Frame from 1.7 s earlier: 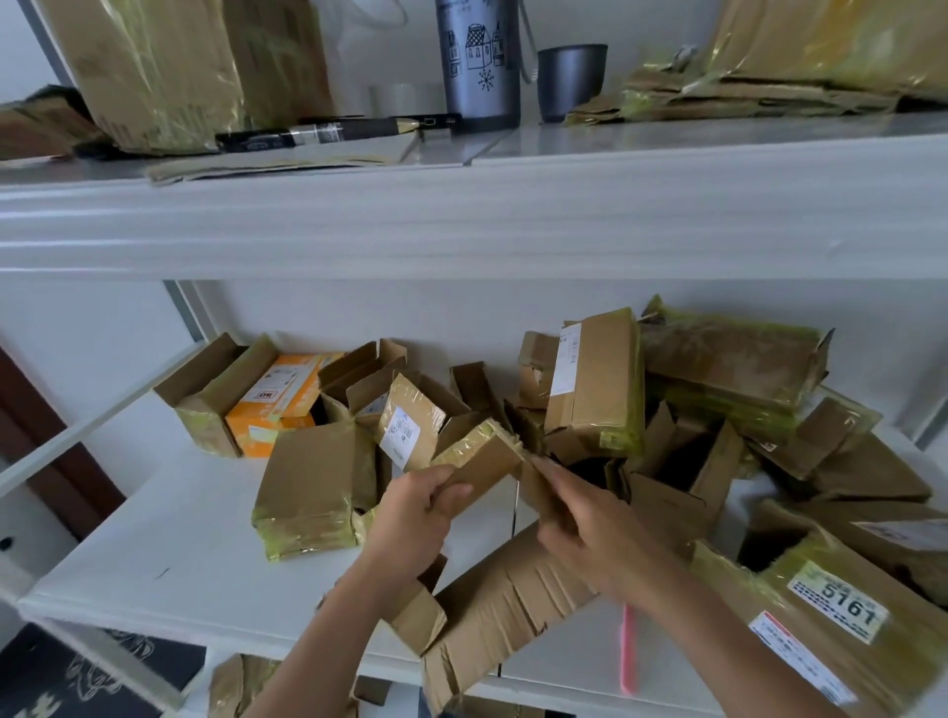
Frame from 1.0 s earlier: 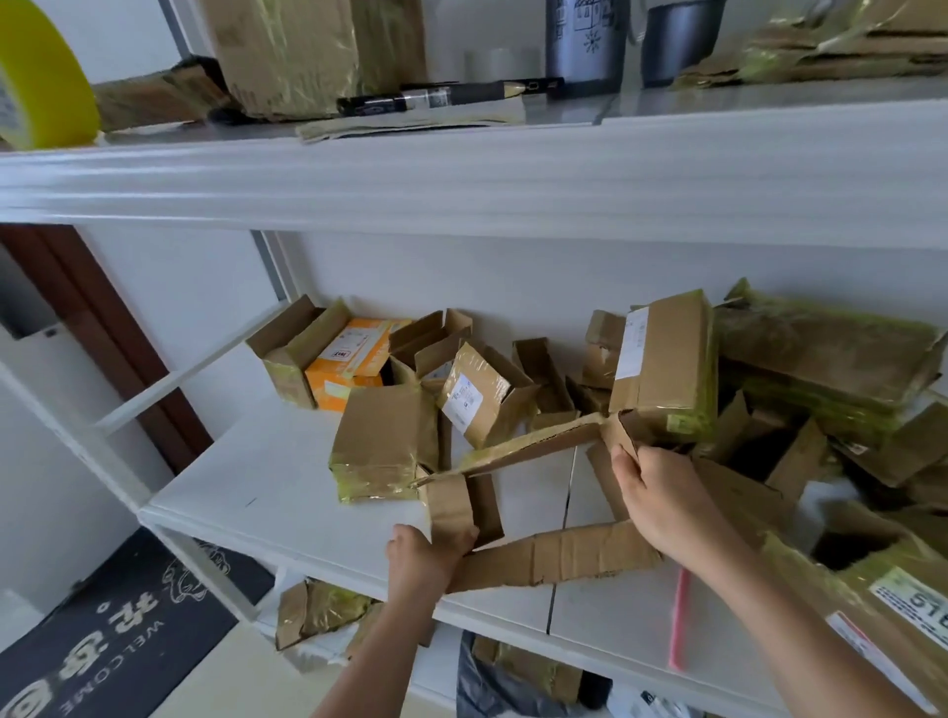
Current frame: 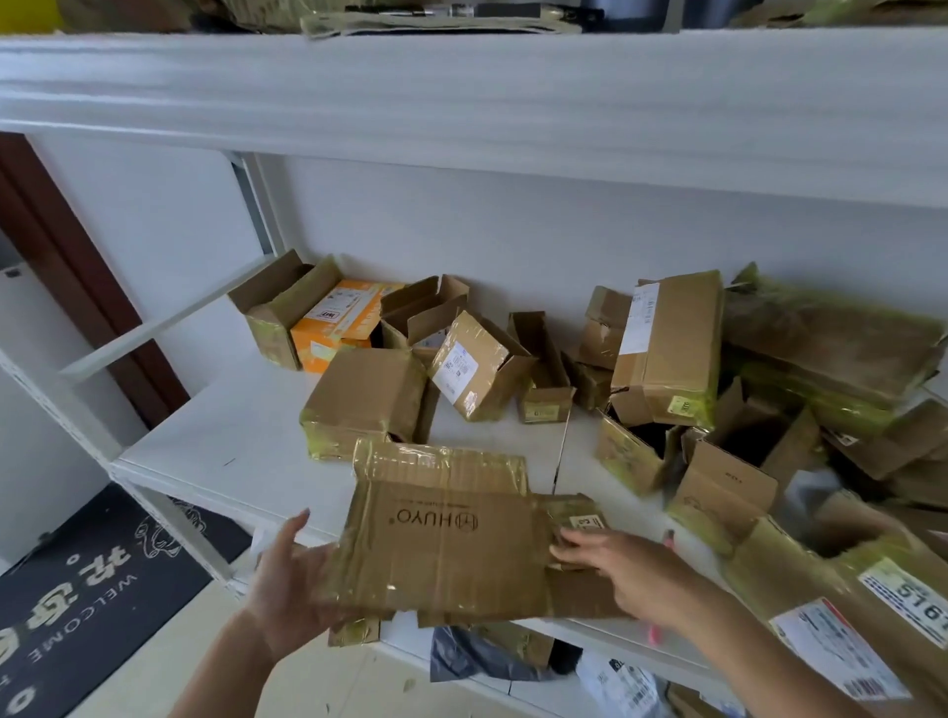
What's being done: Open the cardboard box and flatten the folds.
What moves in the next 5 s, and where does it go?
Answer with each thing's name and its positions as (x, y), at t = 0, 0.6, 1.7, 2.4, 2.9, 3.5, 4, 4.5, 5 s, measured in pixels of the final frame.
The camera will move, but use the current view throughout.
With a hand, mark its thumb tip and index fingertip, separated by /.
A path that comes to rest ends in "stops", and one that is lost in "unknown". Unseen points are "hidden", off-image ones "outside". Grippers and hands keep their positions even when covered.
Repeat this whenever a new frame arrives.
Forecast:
HUYO-printed cardboard box: (467, 540) (477, 529) (496, 565) (486, 565) (492, 567) (421, 545) (157, 553) (195, 436) (207, 442)
left hand: (322, 514)/(378, 547) (348, 535)/(378, 529) (428, 518)/(420, 484) (451, 527)/(427, 488) (446, 532)/(427, 495) (303, 540)/(301, 571) outside (110, 479)/(119, 492) (182, 444)/(185, 422)
right hand: (634, 575)/(545, 542) (559, 486)/(600, 450) (519, 519)/(526, 482) (509, 530)/(513, 488) (507, 541)/(517, 495) (517, 506)/(561, 495) (247, 432)/(290, 435) (217, 417)/(230, 389) (227, 433)/(252, 411)

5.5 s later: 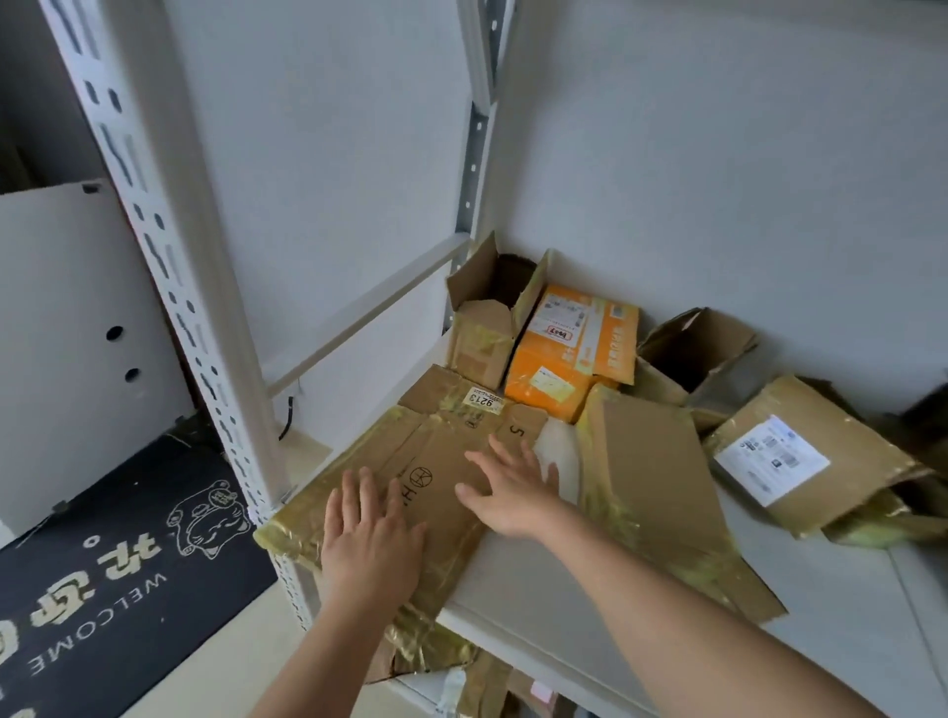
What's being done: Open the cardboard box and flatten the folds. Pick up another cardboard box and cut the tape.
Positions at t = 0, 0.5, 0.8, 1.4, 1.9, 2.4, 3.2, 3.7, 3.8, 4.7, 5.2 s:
HUYO-printed cardboard box: (407, 500) (417, 465) stops
plain cardboard box with yellow tape: (659, 496) (650, 488) (746, 573) outside outside outside outside outside outside outside outside
left hand: (425, 501)/(390, 455) (606, 488)/(626, 507) (714, 571)/(705, 601) outside/(937, 637) outside outside outside outside outside outside outside
right hand: (459, 478)/(464, 447) (676, 492)/(712, 466) (809, 589)/(825, 544) outside outside outside outside outside outside outside outside

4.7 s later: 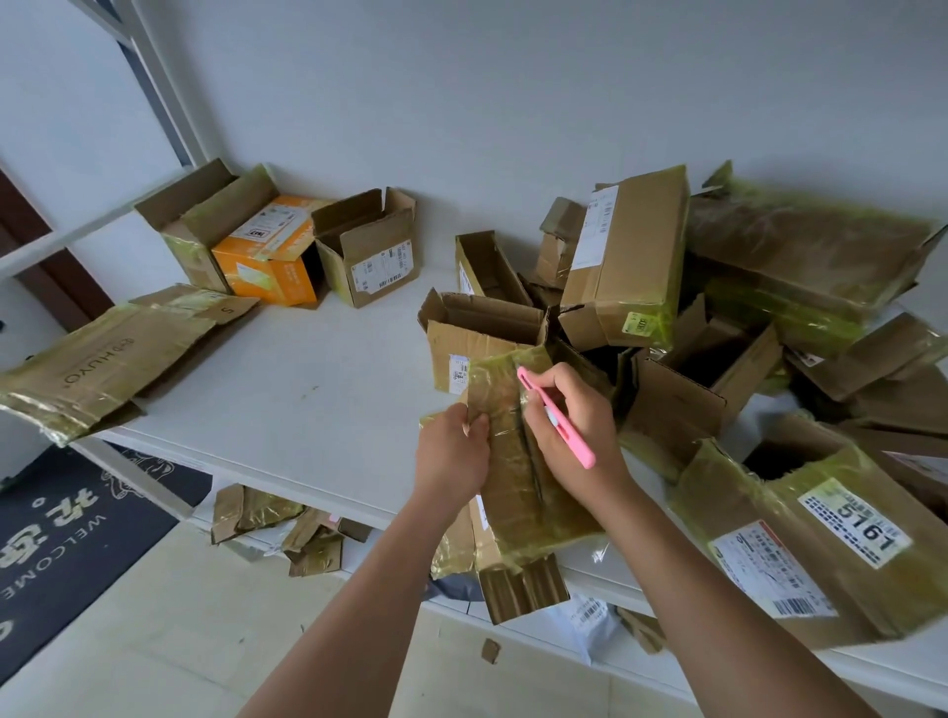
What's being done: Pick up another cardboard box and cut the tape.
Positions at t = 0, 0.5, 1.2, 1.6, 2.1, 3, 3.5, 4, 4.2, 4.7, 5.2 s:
plain cardboard box with yellow tape: (511, 471) (510, 468) (525, 473) (556, 481) (541, 484) (499, 479) stops
pink utility knife: (558, 419) (578, 462) (647, 607) (783, 610) (733, 599) (658, 530) (654, 558) (698, 602) (662, 536) (652, 562) (687, 611)
left hand: (477, 406)/(480, 422) (477, 407)/(481, 426) (485, 421)/(492, 439) (506, 452)/(515, 463) (573, 469)/(580, 423) (529, 453)/(537, 408) stops
right hand: (528, 392)/(533, 393) (536, 451)/(548, 468) (599, 558)/(618, 592) (716, 557)/(711, 567) (686, 548)/(677, 547) (630, 490)/(626, 491) (624, 519)/(625, 528) (648, 544)/(644, 560) (628, 492)/(626, 499) (621, 516)/(617, 526) (642, 552)/(633, 566)

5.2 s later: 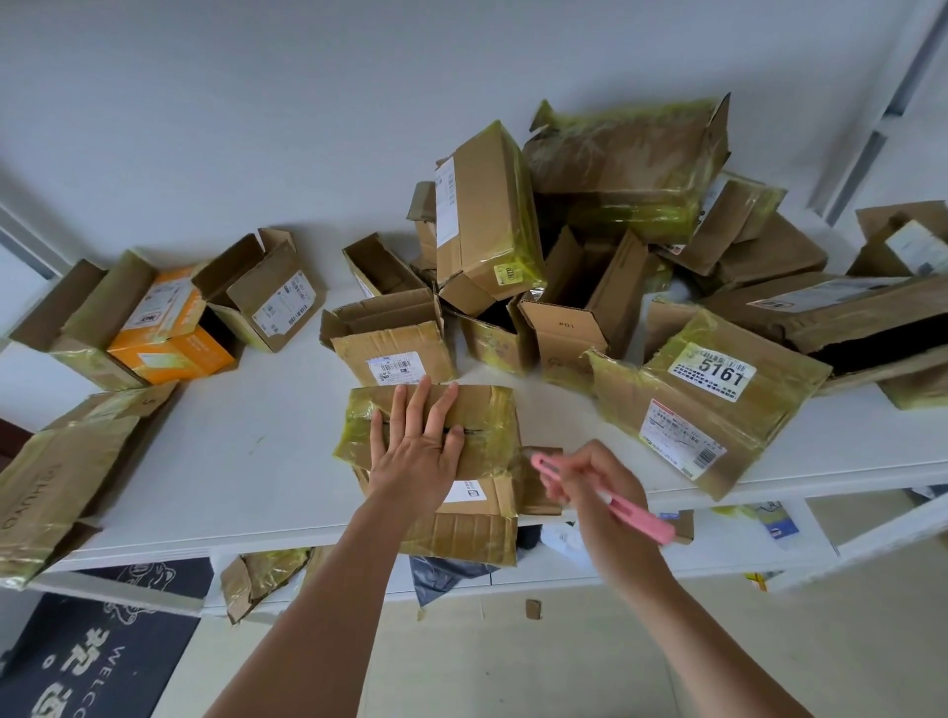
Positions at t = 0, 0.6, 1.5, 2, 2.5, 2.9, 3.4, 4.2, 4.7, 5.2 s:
plain cardboard box with yellow tape: (434, 460) (433, 461) (436, 464) (438, 464) (428, 442) (415, 442) (421, 435) (416, 436) (412, 438) (415, 447)
pink utility knife: (603, 497) (572, 496) (599, 446) (556, 463) (529, 406) (532, 429) (546, 415) (547, 459) (526, 424) (544, 478)
left hand: (453, 421)/(449, 379) (453, 422)/(449, 380) (394, 411)/(339, 413) (375, 425)/(355, 422) (405, 404)/(387, 384) (411, 401)/(416, 382) (420, 398)/(421, 371) (413, 397)/(426, 375) (411, 405)/(419, 373) (412, 409)/(428, 379)
right hand: (554, 465)/(556, 479) (536, 465)/(537, 476) (571, 411)/(562, 434) (533, 423)/(522, 423) (506, 382)/(497, 384) (516, 397)/(503, 400) (524, 396)/(512, 400) (520, 438)/(524, 456) (510, 402)/(502, 415) (515, 443)/(523, 467)

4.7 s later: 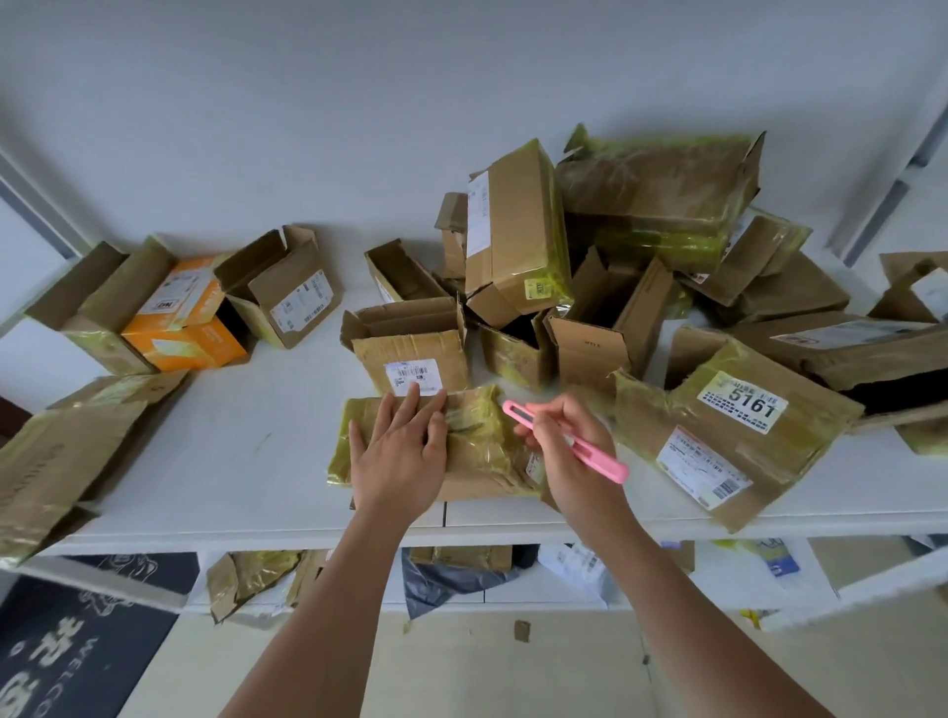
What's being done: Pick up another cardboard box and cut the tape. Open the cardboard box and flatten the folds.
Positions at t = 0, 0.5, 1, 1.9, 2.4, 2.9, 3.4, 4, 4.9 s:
plain cardboard box with yellow tape: (430, 447) (433, 456) (444, 448) (426, 462) (374, 430) (403, 422) (385, 413) (449, 389) (389, 426)
pink utility knife: (564, 441) (582, 489) (659, 480) (601, 474) stops
left hand: (432, 413)/(441, 382) (434, 418)/(449, 388) (431, 408)/(440, 380) (366, 439)/(300, 432) (356, 426)/(266, 393) (368, 430)/(305, 360) (382, 399)/(274, 340) (378, 443)/(391, 421) (329, 402)/(338, 364)
right hand: (535, 418)/(528, 430) (543, 460)/(549, 484) (605, 451)/(608, 459) (466, 420)/(452, 397) (414, 437)/(396, 399) (414, 413)/(420, 330) (438, 410)/(413, 341) (526, 397)/(553, 332) (473, 381)/(492, 419)

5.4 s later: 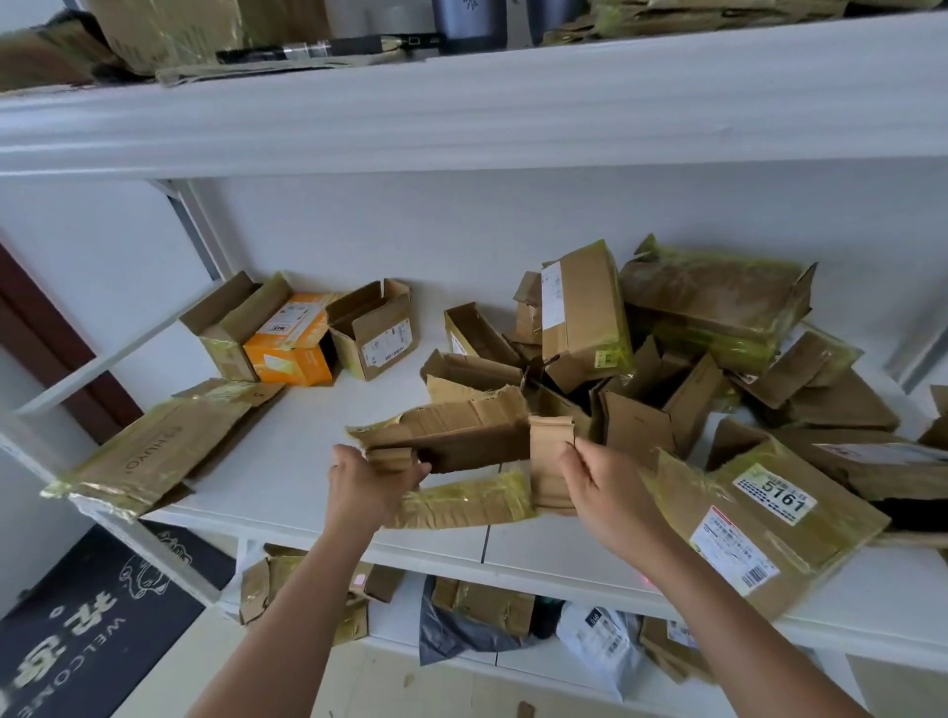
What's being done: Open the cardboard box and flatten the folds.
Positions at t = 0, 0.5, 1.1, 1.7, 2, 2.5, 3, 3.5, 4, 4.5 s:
plain cardboard box with yellow tape: (462, 462) (462, 459) (460, 552) (457, 565) (461, 562) (398, 547) (170, 478) (186, 460) stops
left hand: (429, 460)/(368, 454) (363, 521)/(382, 491) (427, 541)/(412, 511) (437, 548)/(410, 523) (434, 542)/(408, 508) (296, 549)/(315, 566) (90, 515)/(72, 526) (138, 447)/(163, 428) (163, 445)/(174, 422) (198, 436)/(186, 416)
right hand: (559, 448)/(574, 486) (567, 472)/(541, 460) (493, 536)/(509, 532) (486, 546)/(501, 508) (488, 547)/(501, 508) (445, 507)/(455, 467) (228, 401)/(246, 384) (224, 393)/(232, 385) (195, 419)/(210, 399) (202, 405)/(198, 384)

